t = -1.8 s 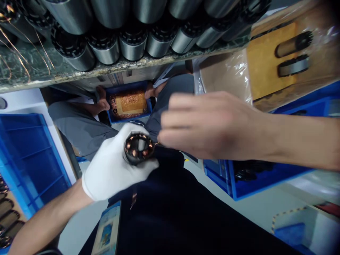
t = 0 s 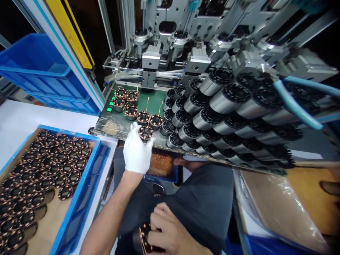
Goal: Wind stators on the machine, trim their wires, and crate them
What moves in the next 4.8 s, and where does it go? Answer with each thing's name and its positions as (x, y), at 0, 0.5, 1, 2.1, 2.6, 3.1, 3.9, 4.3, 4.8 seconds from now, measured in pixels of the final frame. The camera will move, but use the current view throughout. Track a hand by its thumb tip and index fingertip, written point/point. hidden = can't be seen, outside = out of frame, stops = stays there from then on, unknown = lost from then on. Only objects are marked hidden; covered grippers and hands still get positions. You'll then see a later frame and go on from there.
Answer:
copper-wound stator: (146, 133) (150, 124) stops
copper-wound stator: (149, 239) (173, 230) (194, 210) (190, 183) (200, 191) (191, 188) (199, 214) (200, 208) (201, 224)
left hand: (148, 140)/(140, 128) (152, 143)/(137, 124) (212, 239)/(185, 172) (207, 194)/(185, 172) (206, 195)/(200, 189) (194, 189)/(184, 185) (205, 218)/(192, 188) (199, 215)/(199, 204) (193, 221)/(197, 213)
right hand: outside/(153, 246) (168, 240)/(179, 240) (205, 216)/(195, 196) (217, 218)/(211, 224) (208, 216)/(220, 243) (196, 215)/(213, 235) (200, 202)/(207, 203) (211, 215)/(207, 214) (200, 220)/(203, 227)

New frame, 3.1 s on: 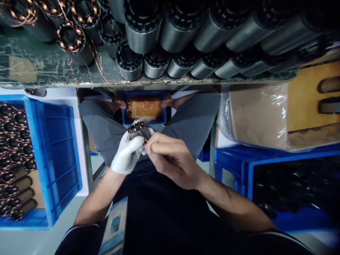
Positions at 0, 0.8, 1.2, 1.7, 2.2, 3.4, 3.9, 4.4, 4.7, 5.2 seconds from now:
copper-wound stator: (139, 132) (149, 159) (141, 156) (154, 165) (162, 149) (163, 158) (153, 161) (81, 157) (44, 149) (30, 39)
copper-wound stator: (31, 16) (31, 16) (31, 16) (31, 16) (31, 16) (31, 16) (31, 16) (29, 21) (14, 83) (81, 128)
left hand: (149, 131)/(147, 129) (167, 154)/(150, 130) (157, 156)/(153, 147) (156, 160)/(159, 152) (149, 143)/(143, 171) (167, 165)/(173, 150) (160, 173)/(160, 152) (97, 159)/(83, 138) (63, 146)/(46, 133) (49, 50)/(19, 24)
right hand: (148, 159)/(166, 172) (151, 146)/(162, 144) (166, 154)/(162, 155) (161, 157)/(163, 163) (172, 162)/(194, 168) (189, 167)/(205, 166) (172, 160)/(185, 173) (24, 41)/(22, 33) outside/(10, 94) unknown

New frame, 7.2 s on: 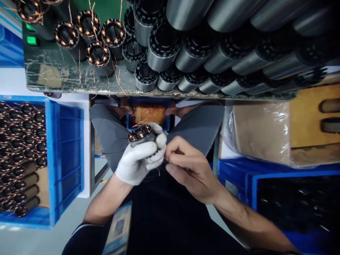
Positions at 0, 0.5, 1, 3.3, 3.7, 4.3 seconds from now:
copper-wound stator: (142, 138) (139, 142) (160, 155) (171, 173) (182, 172) (180, 162)
left hand: (158, 144)/(163, 130) (156, 139)/(148, 135) (174, 160)/(163, 125) (178, 180)/(182, 163) (179, 171)/(188, 162) (181, 165)/(183, 156)
right hand: (166, 166)/(180, 180) (156, 182)/(168, 194) (157, 148)/(161, 144) (181, 173)/(194, 182) unknown

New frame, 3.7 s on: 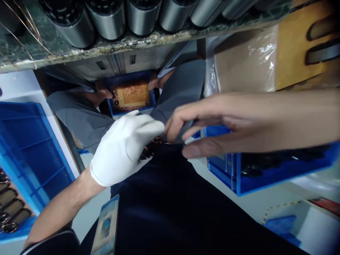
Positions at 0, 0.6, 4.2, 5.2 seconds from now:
copper-wound stator: (149, 149) (150, 138) outside outside
left hand: (153, 148)/(159, 135) (154, 141)/(156, 129) (86, 105)/(71, 96) (78, 137)/(98, 115)

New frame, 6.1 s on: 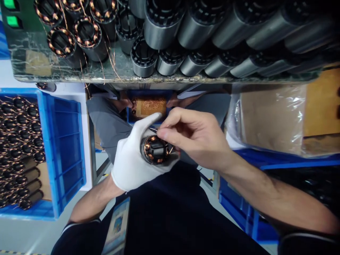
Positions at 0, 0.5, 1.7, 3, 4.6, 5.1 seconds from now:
copper-wound stator: (157, 149) (136, 144) (175, 152) (181, 161) (23, 48) (28, 47)
left hand: (171, 154)/(159, 115) (154, 151)/(151, 137) unknown
right hand: (151, 137)/(160, 138) (195, 117)/(199, 118) (181, 158)/(197, 162) (206, 169)/(209, 161) unknown

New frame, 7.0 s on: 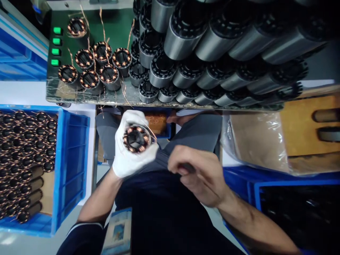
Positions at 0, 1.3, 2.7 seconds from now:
copper-wound stator: hidden (141, 147) (161, 170)
right hand: (171, 175)/(171, 176) (182, 185)/(185, 188) (168, 162)/(159, 162)

